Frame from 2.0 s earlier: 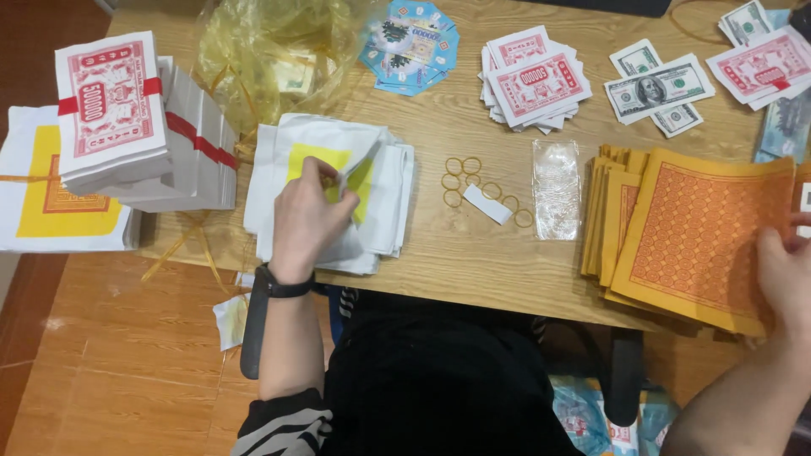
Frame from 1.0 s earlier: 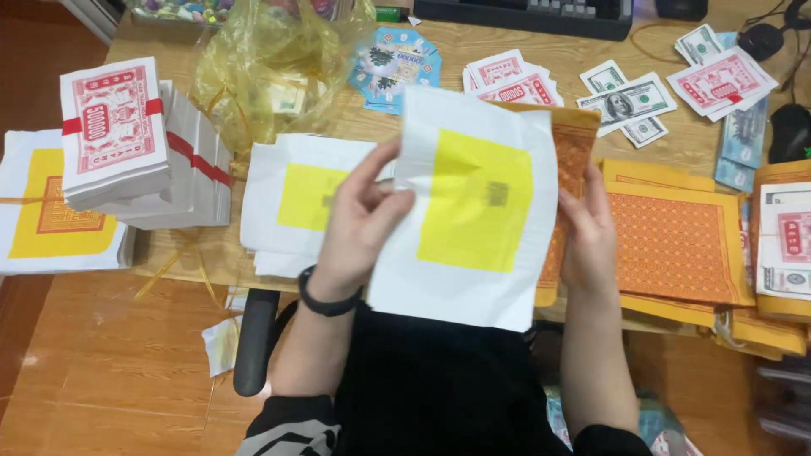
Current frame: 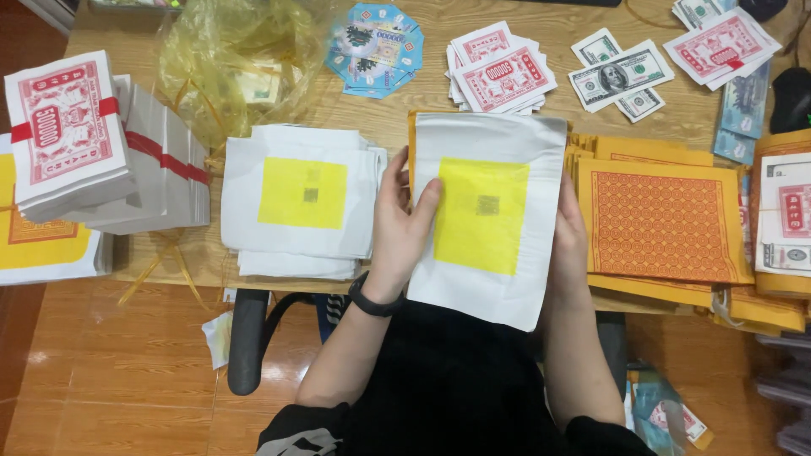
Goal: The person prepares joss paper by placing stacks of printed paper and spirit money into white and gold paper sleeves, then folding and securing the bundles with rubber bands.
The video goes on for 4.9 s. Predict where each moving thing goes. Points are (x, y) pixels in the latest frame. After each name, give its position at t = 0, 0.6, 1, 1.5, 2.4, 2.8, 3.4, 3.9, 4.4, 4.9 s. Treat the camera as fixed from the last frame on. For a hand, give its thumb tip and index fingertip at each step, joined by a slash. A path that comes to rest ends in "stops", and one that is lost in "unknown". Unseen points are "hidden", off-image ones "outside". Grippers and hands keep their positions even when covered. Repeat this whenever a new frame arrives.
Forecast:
white joss paper with yellow square: (483, 217) (486, 245) (520, 251) (521, 235) (530, 257) (521, 238) hidden hidden hidden hidden
orange patterned joss paper: (413, 146) (543, 169) (550, 192) (557, 176) (503, 245) (489, 231) (472, 228) (472, 223) (470, 221) (445, 164)
imitation hundred-dollar bill: (621, 75) (621, 75) (621, 75) (621, 75) hidden hidden (615, 77) (612, 71) (657, 44) (620, 49)
left hand: (439, 181)/(405, 146) (455, 205)/(447, 187) (456, 241)/(464, 189) (442, 227)/(447, 227) (492, 228)/(494, 205) (491, 236)/(483, 202) (474, 234)/(482, 219) (474, 220)/(483, 215) (472, 218)/(482, 210) (449, 161)/(451, 151)
right hand: (538, 213)/(547, 167) (664, 193)/(571, 173) (580, 224)/(556, 210) (599, 225)/(580, 183) (592, 136)/(542, 122) (499, 193)/(520, 144) (633, 72)/(617, 64) (610, 85)/(604, 53) (634, 44)/(670, 35) (626, 42)/(617, 44)

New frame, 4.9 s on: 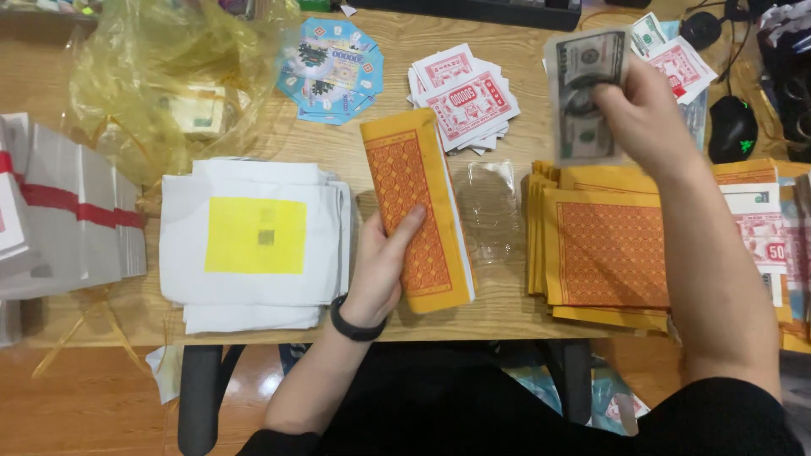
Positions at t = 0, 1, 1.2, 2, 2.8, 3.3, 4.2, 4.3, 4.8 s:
orange patterned joss paper: (416, 212) (324, 213) (294, 217) (272, 196) (336, 218) (346, 212) (377, 202) stops
imitation hundred-dollar bill: (589, 96) (340, 223) (302, 224) (277, 217) (339, 251) (346, 237) (389, 214) stops
blue spirit money note: (329, 68) (329, 68) (317, 65) (343, 85) (373, 195) (382, 188) hidden hidden hidden
red and white spirit money note: (466, 108) (466, 108) (466, 108) (466, 108) (466, 108) (467, 104) (438, 210) stops
left hand: (420, 211)/(421, 196) (334, 228)/(334, 207) (300, 232)/(300, 214) (283, 226)/(272, 199) (340, 247)/(343, 217) (348, 238)/(348, 212) (373, 219)/(365, 179) (372, 222)/(366, 183) (371, 207)/(367, 178)
right hand: (594, 90)/(585, 90) (353, 82)/(351, 83) (319, 78)/(324, 71) (346, 88)/(360, 101) (389, 187)/(357, 171) (464, 120)/(447, 81) (428, 186)/(434, 190) stops

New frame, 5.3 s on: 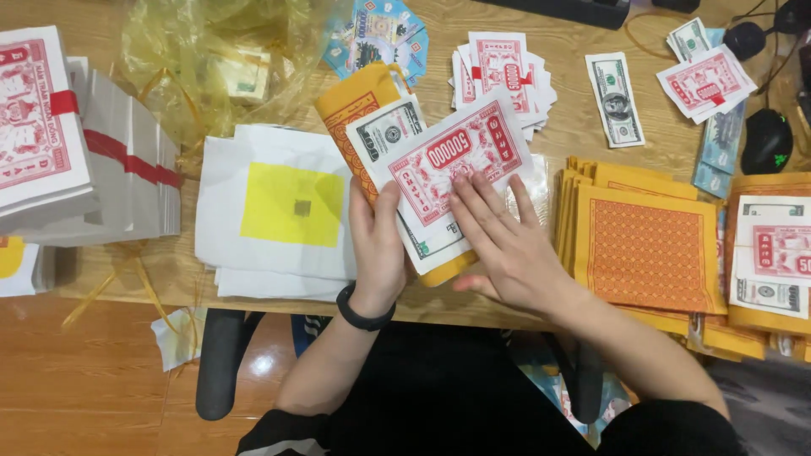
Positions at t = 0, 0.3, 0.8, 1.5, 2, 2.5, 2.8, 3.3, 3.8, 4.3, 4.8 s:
orange patterned joss paper: (395, 175) (387, 169) (412, 178) (399, 171) (450, 191) (346, 179) (360, 198) (441, 233) (472, 264) (479, 248) (510, 256)
imitation hundred-dollar bill: (412, 184) (407, 187) (437, 204) (424, 197) (461, 219) (362, 200) (375, 220) (441, 253) (469, 285) (478, 269) (509, 274)
red and white spirit money note: (456, 160) (453, 164) (485, 170) (459, 185) (471, 223) (379, 207) (388, 227) (447, 264) (475, 300) (487, 280) (511, 282)
yellow rubber band: (446, 179) (446, 179) (446, 179) (446, 179) (446, 179) (446, 179) (446, 179) (483, 227) (466, 277) (475, 254) hidden
left hand: (391, 185)/(385, 161) (398, 181)/(346, 167) (415, 210)/(405, 187) (410, 204)/(389, 170) (437, 208)/(415, 170) (341, 195)/(330, 166) (364, 208)/(354, 181) (437, 240)/(437, 217) (471, 266)/(472, 261) (477, 247)/(483, 233) (503, 273)/(486, 229)
right hand: (449, 293)/(453, 197) (427, 300)/(435, 199) (500, 186)/(553, 122) (444, 261)/(462, 159) (477, 197)/(483, 181) (497, 184)/(492, 174) (446, 175)/(447, 166) (466, 216)/(462, 200) (495, 272)/(495, 260) (535, 249)/(528, 215) (507, 270)/(541, 206)

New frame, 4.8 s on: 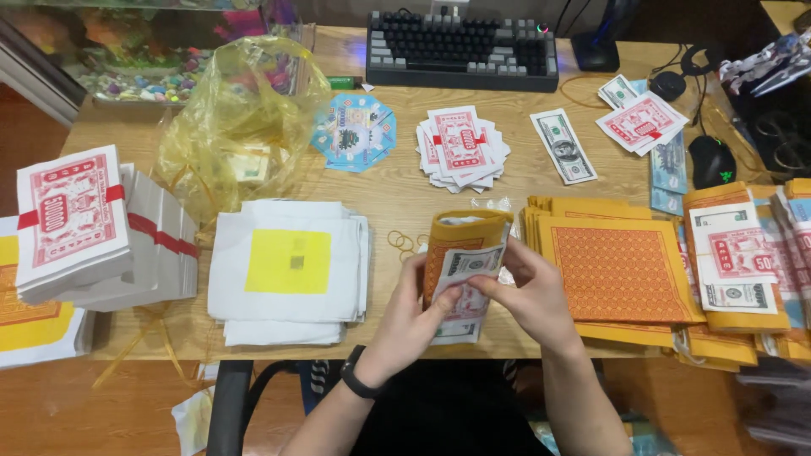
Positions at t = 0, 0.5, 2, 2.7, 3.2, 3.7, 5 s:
orange patterned joss paper: (463, 279) (431, 230) (473, 201) (488, 216) (529, 250) hidden hidden
imitation hundred-dollar bill: (464, 294) hidden (473, 220) (487, 234) (527, 259) hidden hidden
red and white spirit money note: (466, 301) hidden (472, 227) (483, 241) (527, 264) hidden hidden
yellow rubber band: hidden hidden (471, 224) (481, 235) (531, 251) hidden hidden
left hand: (456, 292)/(439, 258) (462, 269)/(454, 264) (428, 239)/(414, 199) (444, 254)/(433, 211) (473, 270)/(471, 233) (509, 294)/(519, 263) (245, 253)/(251, 242)
right hand: (464, 292)/(482, 234) (462, 251)/(469, 215) (507, 229)/(488, 217) (514, 220)/(496, 235) (567, 248)/(506, 221) outside (627, 328)/(602, 279)

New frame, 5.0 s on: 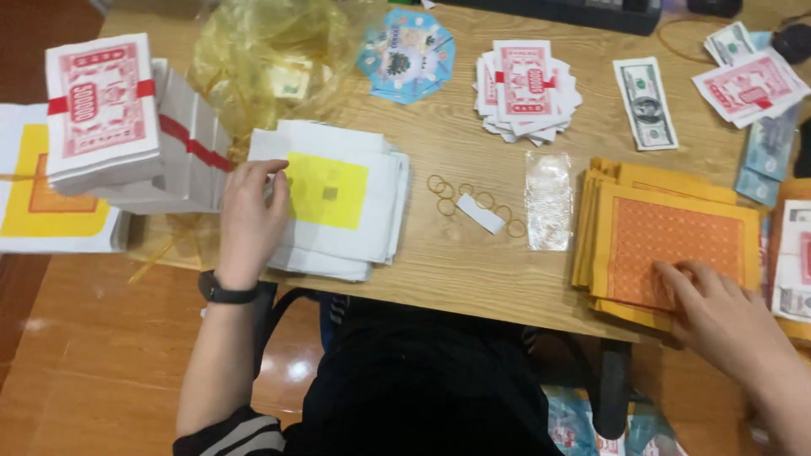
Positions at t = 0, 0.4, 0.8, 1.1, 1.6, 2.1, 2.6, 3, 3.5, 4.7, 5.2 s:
white joss paper with yellow square: (326, 191) (326, 191) (325, 197) (324, 196) (322, 195) (321, 192) (368, 213) (499, 225) (497, 235) (547, 214) (518, 249)
orange patterned joss paper: (675, 253) (676, 252) (676, 256) (675, 255) (672, 257) (676, 249) (749, 193) (576, 134) (568, 153) (562, 126) (531, 179)
left hand: (284, 178)/(291, 167) (331, 172)/(343, 151) (336, 187)/(353, 149) (333, 195)/(346, 158) (328, 182)/(335, 175) (327, 180)/(333, 187) (342, 206)/(361, 198) (488, 185)/(491, 170) (477, 183)/(465, 192) (454, 195)/(464, 172) (466, 243)/(468, 222)
right hand: (677, 322)/(663, 266) (663, 316)/(660, 264) (667, 317)/(660, 269) (664, 314)/(658, 267) (668, 313)/(660, 274) (678, 307)/(667, 272) (795, 226)/(807, 196) (577, 223)/(615, 169) (562, 242)/(585, 187) (610, 206)/(609, 175) (549, 263)/(553, 230)

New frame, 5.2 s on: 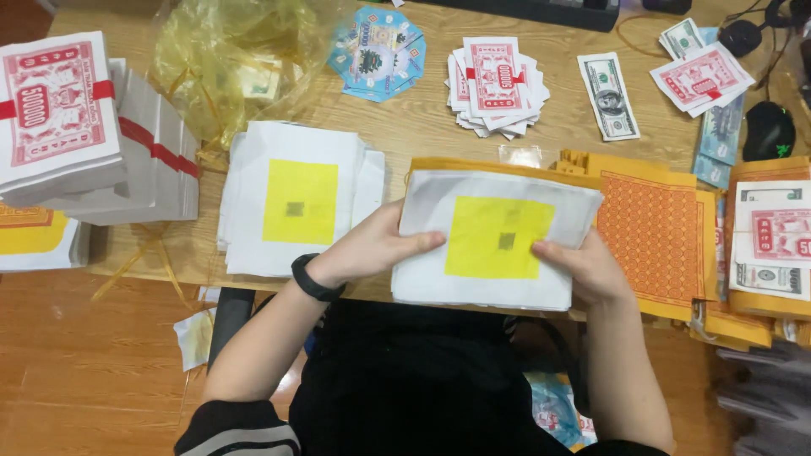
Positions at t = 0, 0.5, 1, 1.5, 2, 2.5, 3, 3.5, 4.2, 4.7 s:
white joss paper with yellow square: (498, 238) (566, 307) (531, 292) hidden hidden hidden hidden hidden hidden hidden
orange patterned joss paper: (507, 168) (531, 276) (494, 276) (478, 241) (465, 239) (460, 217) (464, 223) (409, 209) (376, 202) (343, 156)
imitation hundred-dollar bill: (608, 98) (608, 98) (608, 98) (608, 98) (608, 84) (544, 53) (468, 217) (403, 201) (356, 192) (325, 152)
left hand: (447, 235)/(448, 215) (434, 290)/(466, 257) (497, 245)/(496, 235) (478, 229)/(479, 208) (456, 219)/(466, 208) (450, 196)/(459, 188) (444, 197)/(464, 192) (397, 202)/(400, 184) (364, 196)/(369, 172) (336, 165)/(333, 141)
right hand: (528, 251)/(530, 218) (574, 268)/(563, 247) (548, 180)/(520, 166) (516, 173)/(521, 131) (612, 109)/(617, 100) (556, 105)/(556, 102) (489, 225)/(467, 222) (418, 88)/(401, 91) (355, 62)/(385, 13) (392, 53)/(395, 47)

